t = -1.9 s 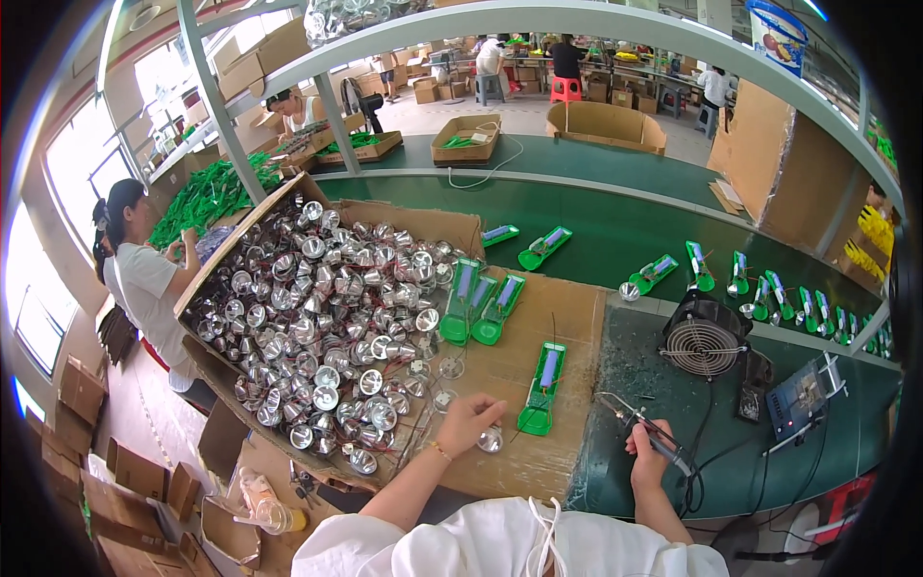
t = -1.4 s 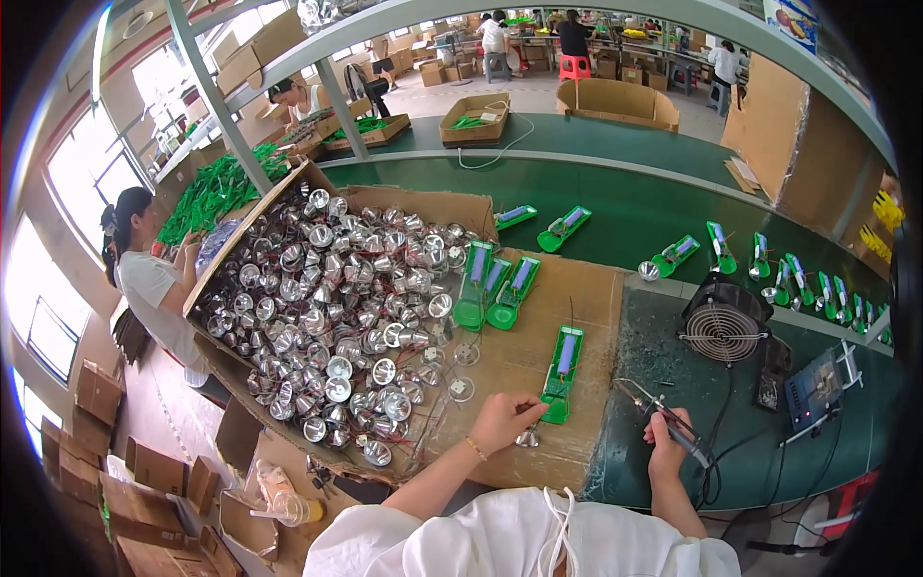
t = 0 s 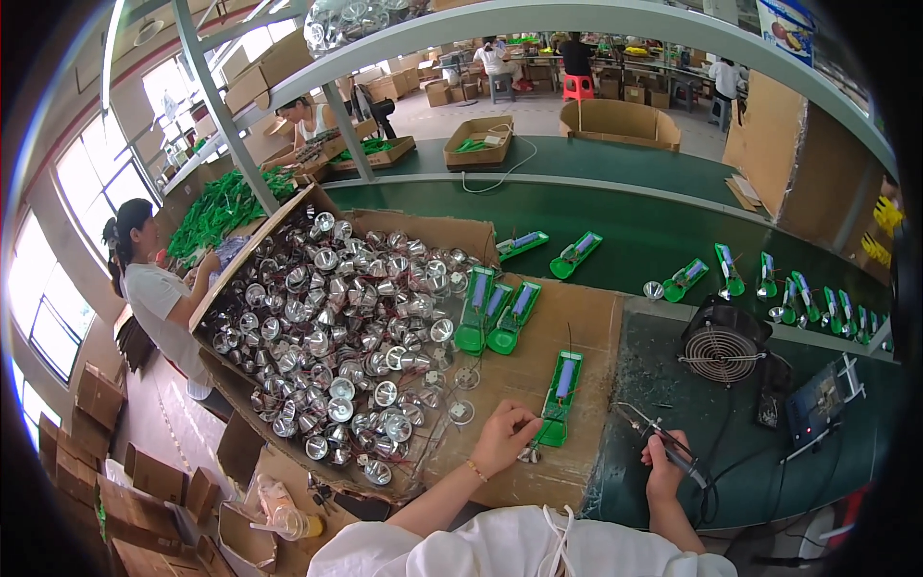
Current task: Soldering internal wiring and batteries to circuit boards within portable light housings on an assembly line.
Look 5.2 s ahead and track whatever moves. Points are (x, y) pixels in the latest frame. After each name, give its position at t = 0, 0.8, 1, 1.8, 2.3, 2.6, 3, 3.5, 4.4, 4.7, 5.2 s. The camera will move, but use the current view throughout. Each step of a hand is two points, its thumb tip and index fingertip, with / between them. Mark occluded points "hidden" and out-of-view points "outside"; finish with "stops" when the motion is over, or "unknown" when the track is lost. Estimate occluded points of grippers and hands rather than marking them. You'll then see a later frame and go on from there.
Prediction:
soldering iron: (674, 450) (672, 450) (674, 450) (680, 448) (679, 451) (679, 449) (676, 457) (672, 453) (667, 457) (654, 458) (629, 461)
silver reflector cup with wires: (529, 453) (531, 456) (537, 457) (540, 457) (539, 460) (538, 458) (532, 463) (534, 458) (553, 448) (540, 447) (543, 456)
right hand: (654, 435)/(657, 436) (654, 434)/(658, 436) (658, 434)/(661, 435) (663, 433)/(665, 432) (662, 436)/(664, 436) (665, 435)/(665, 435) (659, 441)/(660, 441) (659, 442)/(660, 439) (655, 447)/(659, 445) (635, 449)/(644, 442) (611, 451)/(620, 448)

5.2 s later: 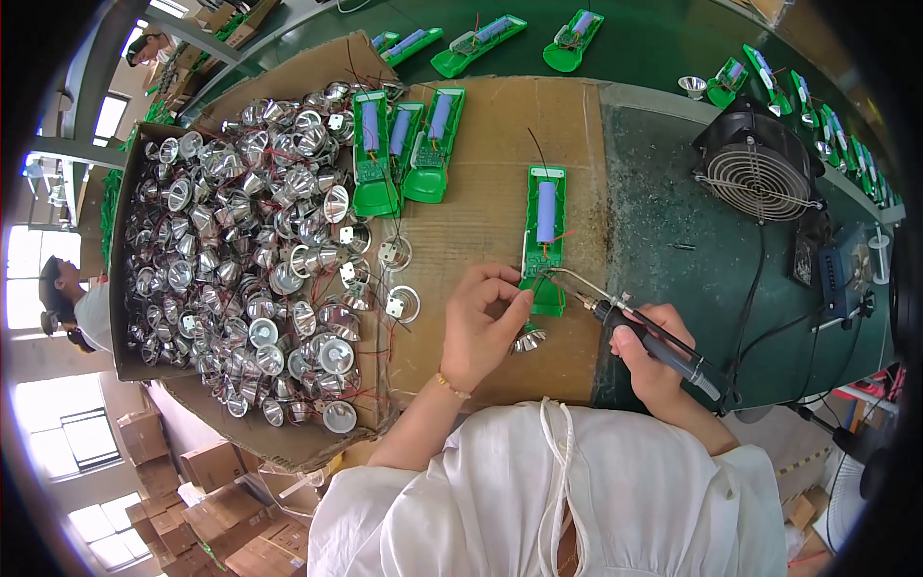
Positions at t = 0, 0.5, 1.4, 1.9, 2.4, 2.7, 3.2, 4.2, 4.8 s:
soldering iron: (646, 340) (656, 339) (667, 338) (650, 332) (650, 328) (659, 329) (688, 326) (674, 312) (687, 304)
green light housing with battery: (573, 40) (573, 40) (573, 40) (573, 40) (573, 40) (573, 40) (573, 40) (598, 67) (547, 235)
silver reflector cup with wires: (528, 339) (532, 340) (524, 336) (524, 345) (524, 344) (524, 344) (668, 95) stops
left hand: (525, 293)/(521, 297) (525, 290)/(520, 297) (495, 330)/(485, 322) (528, 286)/(522, 294) (531, 288)/(527, 293) (529, 288)/(524, 295) (507, 281)/(507, 284) (583, 112)/(583, 69) (441, 327)/(419, 294)
right hand: (620, 328)/(631, 320) (628, 327)/(636, 318) (641, 328)/(648, 316) (618, 317)/(628, 306) (619, 311)/(627, 306) (629, 312)/(636, 306) (658, 310)/(667, 306) (649, 294)/(659, 292) (662, 285)/(669, 284)

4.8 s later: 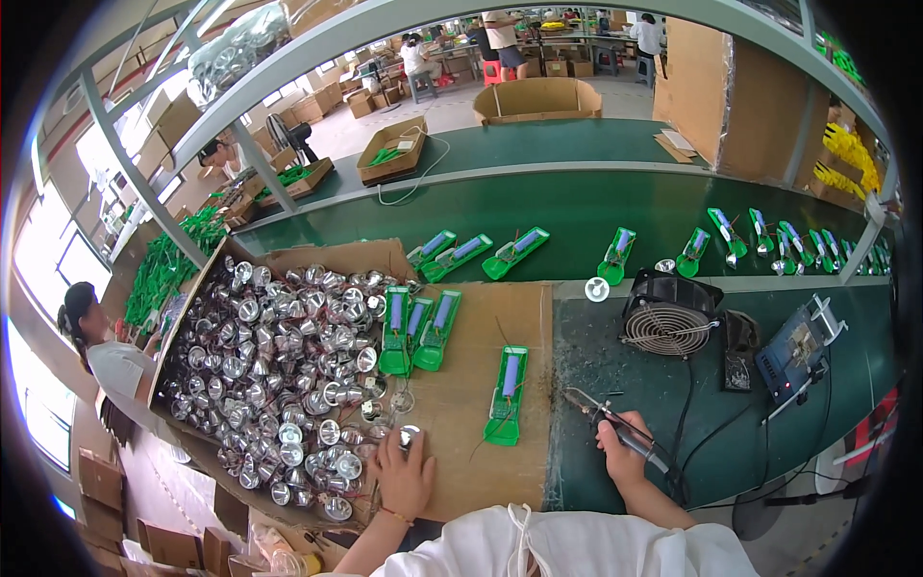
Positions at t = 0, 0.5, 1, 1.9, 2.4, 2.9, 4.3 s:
soldering iron: (626, 434) (632, 436) (632, 442) (597, 459) (586, 448) (591, 448) (620, 451)
silver reflector cup with wires: (410, 436) (433, 449) hidden hidden hidden hidden hidden
left hand: (431, 460)/(417, 432) (443, 448)/(434, 434) (457, 445)/(448, 436) (492, 421)/(489, 424) (496, 418)/(489, 424) (497, 417)/(490, 424) (501, 422)/(496, 422)
right hand: (602, 423)/(609, 422) (607, 424)/(615, 422) (609, 428)/(615, 425) (570, 450)/(581, 440) (556, 440)/(566, 435) (567, 436)/(575, 434) (599, 438)/(606, 434)

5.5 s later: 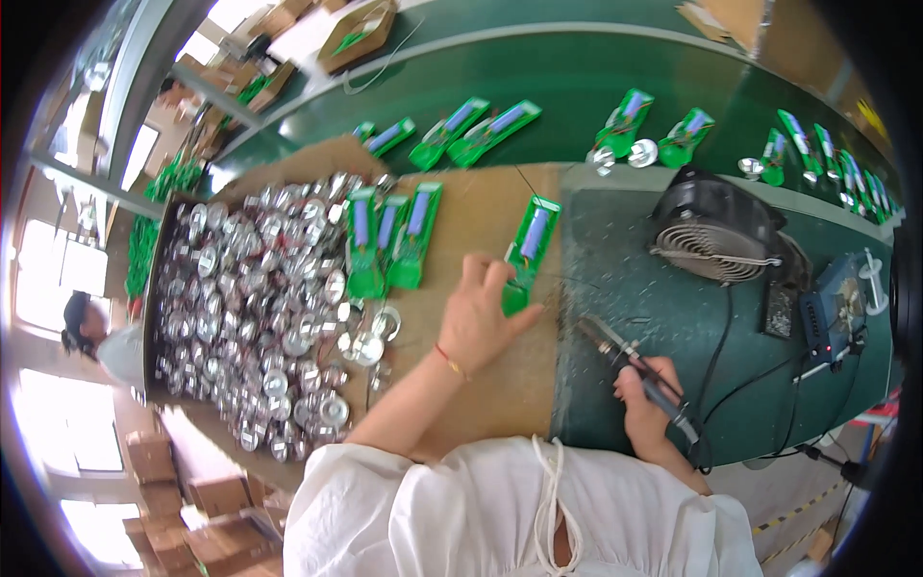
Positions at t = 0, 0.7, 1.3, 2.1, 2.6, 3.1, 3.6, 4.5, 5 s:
soldering iron: (653, 389) (666, 399) (603, 411) (606, 418) (599, 407) (610, 412) (622, 412) (605, 416) (610, 420)
green light housing with battery: (529, 251) (510, 330) stops
silver reflector cup with wires: (368, 348) (411, 339) (480, 352) (484, 360) (483, 357) (485, 357) (475, 407) (493, 417) (486, 418)
left hand: (537, 307)/(513, 272) (431, 355)/(429, 350) (495, 363)/(486, 370) (497, 361)/(489, 366) (496, 362)/(488, 367) (495, 361)/(488, 368) (420, 358)/(427, 357) (505, 374)/(497, 376) (504, 372)/(494, 374)
right hand: (626, 370)/(634, 365) (643, 378)/(650, 371) (572, 398)/(585, 391) (575, 402)/(587, 393) (571, 395)/(580, 388) (584, 395)/(592, 388) (594, 397)/(604, 387) (577, 403)/(588, 395) (584, 404)/(594, 396)

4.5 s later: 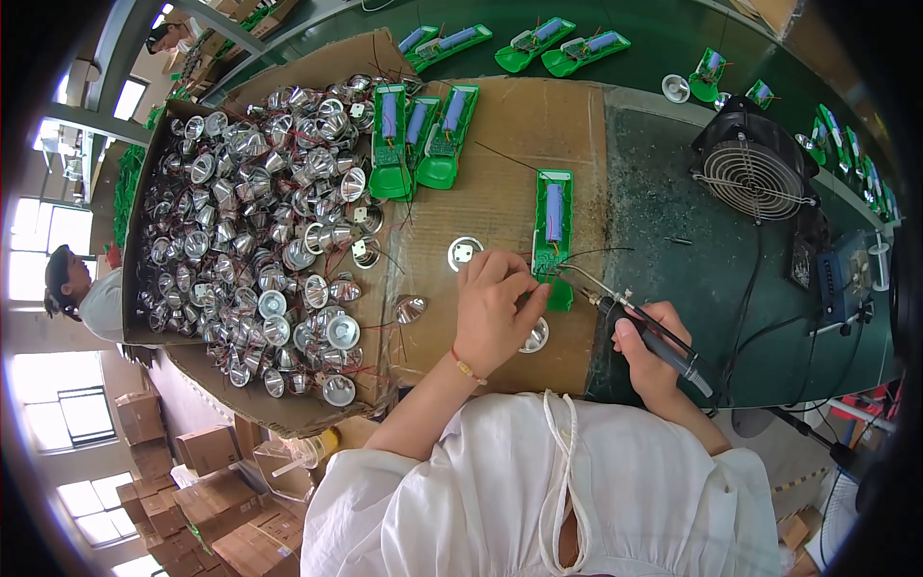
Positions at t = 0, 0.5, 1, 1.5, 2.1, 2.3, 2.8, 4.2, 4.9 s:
soldering iron: (649, 338) (655, 341) (702, 326) (689, 324) (700, 304) (706, 308) (711, 339) (655, 343) (652, 351)
green light housing with battery: (552, 238) (552, 238) (564, 219) (691, 66) stops
green light housing with battery: (586, 52) (586, 52) (586, 52) (622, 46) (560, 213) (562, 244) stops
silver reflector cup with wires: (532, 335) (529, 333) (550, 310) (662, 80) stops
silver reflector cup with wires: (464, 254) (464, 254) (464, 254) (464, 254) (464, 254) (464, 254) (480, 330) hidden hidden
left hand: (542, 288)/(533, 290) (542, 287)/(531, 288) (529, 265)/(517, 272) (627, 59)/(600, 59) (566, 273)/(547, 287) (464, 255)/(450, 264) (488, 272)/(488, 276) (534, 275)/(527, 283) (542, 286)/(537, 282)
right hand: (621, 321)/(631, 314) (629, 322)/(638, 315) (682, 300)/(687, 296) (665, 305)/(674, 302) (681, 285)/(683, 282) (688, 283)/(689, 280) (683, 310)/(685, 303) (632, 323)/(638, 316) (620, 333)/(631, 325)

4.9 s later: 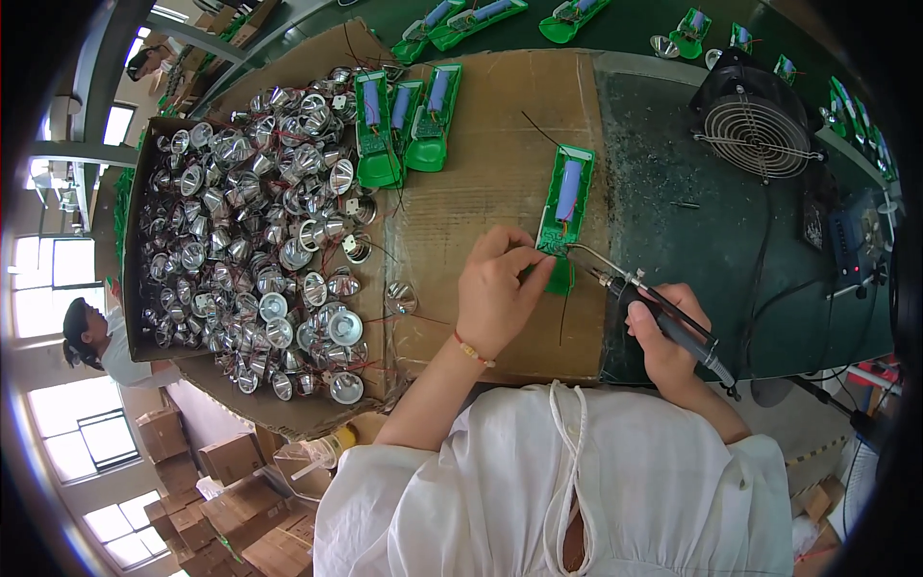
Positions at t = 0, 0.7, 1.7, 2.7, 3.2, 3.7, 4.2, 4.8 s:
soldering iron: (668, 325) (679, 324) (705, 291) (715, 285) (657, 314) (648, 306) (654, 308) (643, 300)
green light housing with battery: (574, 17) (574, 17) (596, 17) (539, 204) stops
silver reflector cup with wires: (401, 297) (401, 297) hidden hidden (486, 279) (491, 268) (493, 266) (490, 258)
left hand: (546, 263)/(541, 259) (543, 259)/(538, 258) (586, 61)/(559, 56) (487, 257)/(480, 251) (520, 257)/(513, 260) (521, 249)/(513, 253) (521, 246)/(512, 254) (518, 242)/(509, 249)
right hand: (633, 307)/(644, 297) (650, 304)/(660, 294) (672, 265)/(680, 262) (695, 265)/(695, 263) (621, 296)/(634, 286) (609, 289)/(623, 282) (620, 291)/(633, 281) (606, 283)/(617, 275)

